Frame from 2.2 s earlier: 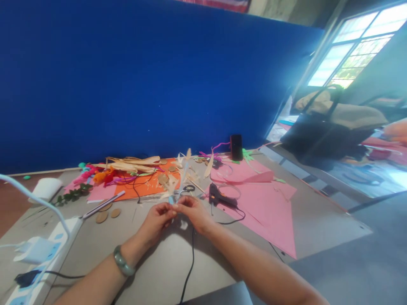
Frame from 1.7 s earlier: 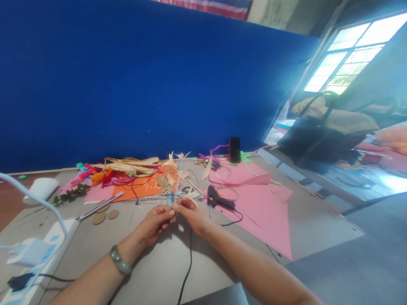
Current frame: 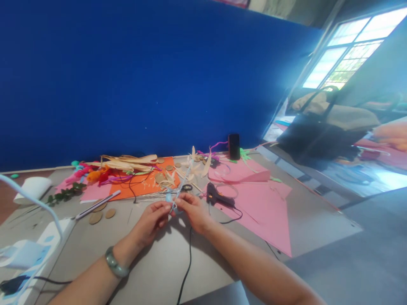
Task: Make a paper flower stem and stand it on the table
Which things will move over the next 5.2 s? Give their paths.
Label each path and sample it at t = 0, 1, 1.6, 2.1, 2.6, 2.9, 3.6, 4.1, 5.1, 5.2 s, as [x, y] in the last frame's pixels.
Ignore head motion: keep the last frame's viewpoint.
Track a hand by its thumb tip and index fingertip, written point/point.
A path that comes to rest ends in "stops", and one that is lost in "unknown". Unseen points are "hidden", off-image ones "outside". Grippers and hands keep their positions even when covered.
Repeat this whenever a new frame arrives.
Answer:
paper flower stem with cream blossoms and light blue stalk: [185, 179] [182, 175] [182, 178] [181, 178] [182, 179] [181, 178] [181, 177] [181, 178] [177, 176] [176, 175]
left hand: [171, 206]/[173, 208] [172, 207]/[171, 206] [172, 207]/[169, 200] [172, 207]/[171, 200] [172, 208]/[171, 202] [172, 206]/[171, 201] [171, 204]/[169, 200] [171, 206]/[170, 202] [170, 207]/[171, 208] [169, 206]/[169, 207]

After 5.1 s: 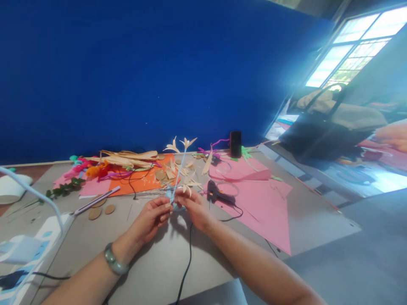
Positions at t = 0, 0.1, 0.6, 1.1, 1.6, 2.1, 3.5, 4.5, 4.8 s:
paper flower stem with cream blossoms and light blue stalk: [179, 173] [177, 172] [174, 170] [184, 173] [184, 175] [184, 177] [181, 174] [164, 170] [142, 175]
left hand: [172, 204]/[172, 205] [171, 204]/[170, 204] [171, 202]/[169, 201] [174, 207]/[173, 206] [173, 203]/[170, 208] [173, 205]/[171, 209] [174, 204]/[171, 205] [168, 201]/[167, 200] [163, 197]/[160, 199]
right hand: [179, 198]/[177, 194] [180, 195]/[178, 195] [178, 202]/[179, 193] [176, 201]/[177, 203] [174, 202]/[176, 204] [174, 205]/[174, 204] [173, 202]/[175, 202] [174, 200]/[173, 188] [164, 211]/[168, 206]

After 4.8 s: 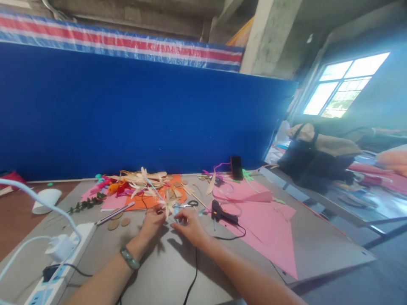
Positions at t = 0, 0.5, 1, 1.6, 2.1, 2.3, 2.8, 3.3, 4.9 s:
paper flower stem with cream blossoms and light blue stalk: [156, 191] [159, 188] [197, 164] [201, 160] [202, 162] [201, 162] [200, 164] [195, 164] [163, 182]
left hand: [173, 210]/[169, 213] [174, 211]/[170, 213] [174, 211]/[173, 207] [173, 212]/[175, 210] [172, 212]/[174, 211] [173, 212]/[175, 212] [173, 211]/[174, 212] [174, 209]/[174, 208] [165, 198]/[165, 198]
right hand: [173, 224]/[176, 220] [174, 218]/[174, 221] [195, 189]/[194, 190] [199, 175]/[200, 174] [199, 178]/[201, 176] unknown

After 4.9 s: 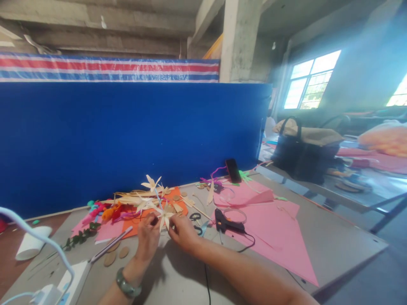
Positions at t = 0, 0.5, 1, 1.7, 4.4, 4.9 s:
paper flower stem with cream blossoms and light blue stalk: [159, 200] [159, 201] [168, 195] [173, 201] [171, 203] [176, 188]
left hand: [163, 218]/[163, 217] [163, 218]/[163, 223] [169, 216]/[165, 211] [162, 209]/[164, 206] [147, 200]/[149, 196] [166, 214]/[166, 212]
right hand: [170, 226]/[170, 230] [170, 229]/[169, 231] [170, 225]/[170, 228] [169, 229]/[168, 232] [171, 226]/[172, 229] [173, 215]/[177, 216]

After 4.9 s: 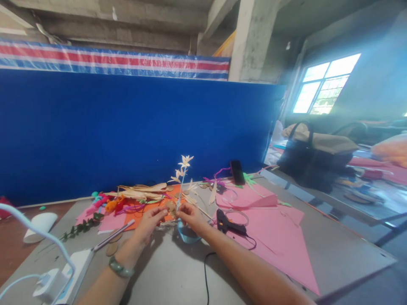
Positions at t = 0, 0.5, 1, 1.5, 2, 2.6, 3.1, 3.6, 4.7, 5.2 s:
paper flower stem with cream blossoms and light blue stalk: [181, 186] [165, 186] [164, 185] [161, 186] [159, 187] [159, 188] [160, 189] [166, 190] [163, 188] [162, 190]
right hand: [176, 212]/[179, 213] [171, 220]/[173, 221] [170, 220]/[171, 222] [172, 216]/[172, 219] [171, 217]/[173, 222] [171, 215]/[172, 221] [175, 212]/[172, 223] [172, 214]/[174, 220] [172, 215]/[173, 220] [171, 214]/[172, 222]

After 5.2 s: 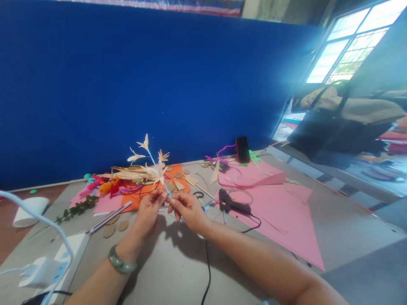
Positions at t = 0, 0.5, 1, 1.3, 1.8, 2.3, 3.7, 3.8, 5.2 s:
right hand: [170, 199]/[171, 206] [170, 199]/[171, 211] [171, 198]/[168, 204] [170, 199]/[172, 207] [170, 198]/[172, 209] [166, 205]/[168, 200] [166, 204]/[168, 207] [166, 205]/[172, 207] [167, 203]/[164, 213]

